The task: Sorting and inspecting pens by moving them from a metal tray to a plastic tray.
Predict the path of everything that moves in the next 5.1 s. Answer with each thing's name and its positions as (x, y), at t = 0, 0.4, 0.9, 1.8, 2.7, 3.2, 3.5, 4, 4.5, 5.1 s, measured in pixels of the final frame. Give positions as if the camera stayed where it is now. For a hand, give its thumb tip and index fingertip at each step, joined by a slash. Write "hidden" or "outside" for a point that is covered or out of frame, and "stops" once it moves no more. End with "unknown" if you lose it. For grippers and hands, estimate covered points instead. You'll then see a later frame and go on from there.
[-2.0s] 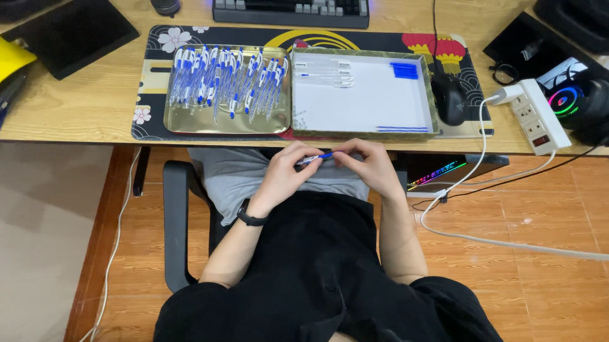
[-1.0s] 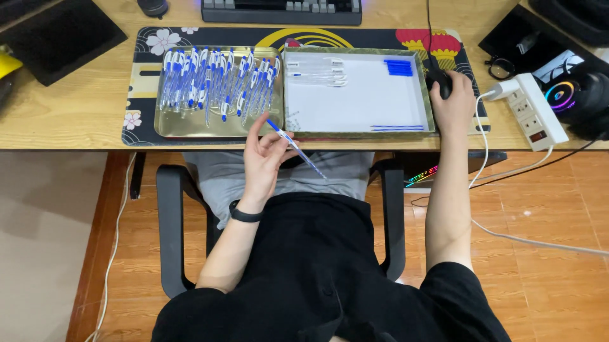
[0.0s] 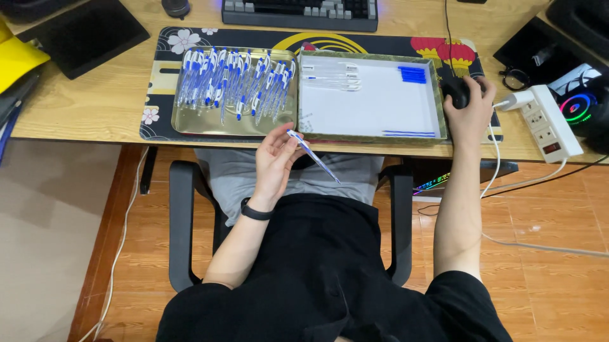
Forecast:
blue and white click pen: (312, 155) (310, 156) (304, 149) (312, 154) (284, 157) (297, 151) (290, 150) (299, 150) (298, 155) hidden
left hand: (296, 140)/(291, 124) (291, 140)/(297, 133) (284, 136)/(287, 123) (287, 138)/(292, 130) (281, 134)/(285, 132) (290, 138)/(300, 130) (290, 137)/(288, 136) (301, 149)/(285, 114) (298, 151)/(283, 120) (253, 79)/(243, 64)

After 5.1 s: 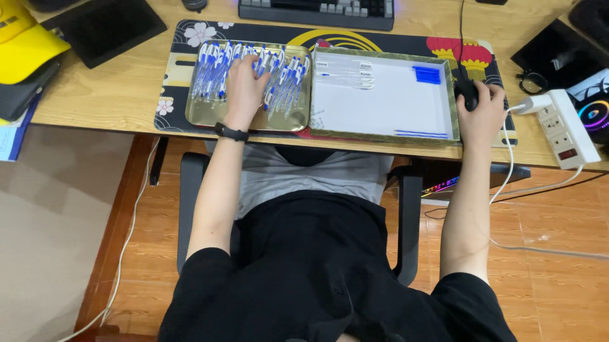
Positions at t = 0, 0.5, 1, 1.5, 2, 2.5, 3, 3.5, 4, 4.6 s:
black wired computer mouse: (466, 93) (469, 94) (470, 94) (472, 93) (473, 105) stops
clear pen barrel with white clip: (348, 85) (348, 85) (348, 85) (349, 54) (325, 118) (332, 137) (342, 149) (339, 151) (340, 148) (328, 138)
tiny metal pen spring: hidden hidden hidden hidden hidden hidden hidden (336, 110) (334, 103) (348, 128)
left hand: (268, 74)/(258, 58) (331, 83)/(328, 72) (335, 86)/(332, 83) (334, 76)/(338, 56) (321, 143)/(327, 121) (326, 152)/(332, 136) (333, 157)/(342, 147) (330, 157)/(339, 147) (331, 157)/(339, 146) (317, 143)/(328, 139)
right hand: (462, 98)/(474, 83) (463, 97)/(477, 81) (461, 98)/(483, 82) (463, 89)/(484, 79) (357, 119)/(355, 107) (320, 122)/(318, 111) (327, 117)/(327, 111) (338, 112)/(338, 108) (331, 100)/(331, 97) (350, 132)/(345, 128)

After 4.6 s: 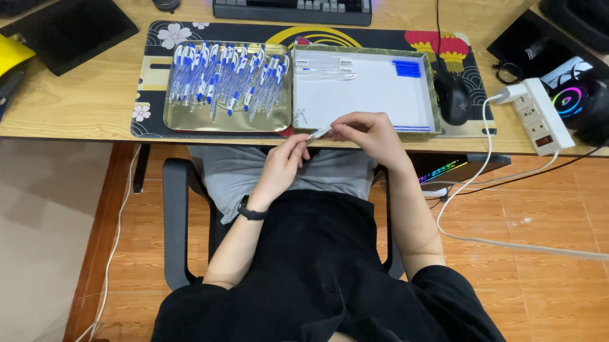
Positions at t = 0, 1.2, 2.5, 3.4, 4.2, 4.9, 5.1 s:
clear pen barrel with white clip: (312, 138) (313, 145) (310, 141) (313, 155) (308, 157) stops
thin blue ink refill: hidden hidden (401, 115) (360, 137) (348, 141) (345, 142) (333, 146)
left hand: (302, 143)/(313, 138) (312, 150)/(314, 141) (309, 147)/(313, 135) (316, 159)/(328, 142) (320, 158)/(324, 153) (319, 156)/(322, 149) (321, 157)/(320, 136)
right hand: (333, 130)/(328, 126) (329, 134)/(326, 132) (401, 119)/(401, 116) (365, 142)/(353, 135) (351, 141)/(351, 135) (347, 143)/(345, 136) (335, 148)/(330, 140)

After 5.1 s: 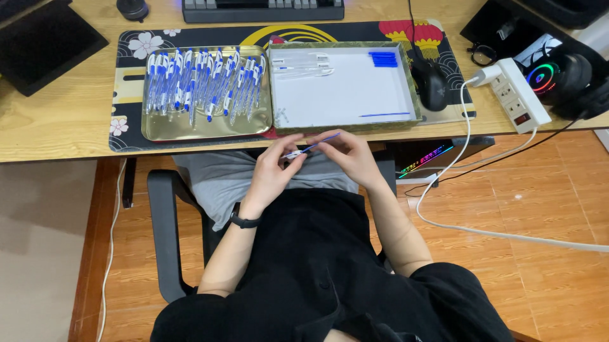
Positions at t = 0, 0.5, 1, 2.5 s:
black wired computer mouse: (430, 86) (430, 86) (428, 73) (431, 69)
left hand: (305, 156)/(302, 134) (300, 154)/(302, 148) (301, 151)/(303, 144) (305, 154)/(309, 147)
right hand: (318, 146)/(312, 138) (445, 71)/(437, 65) (423, 81)/(432, 60) (426, 71)/(434, 59)

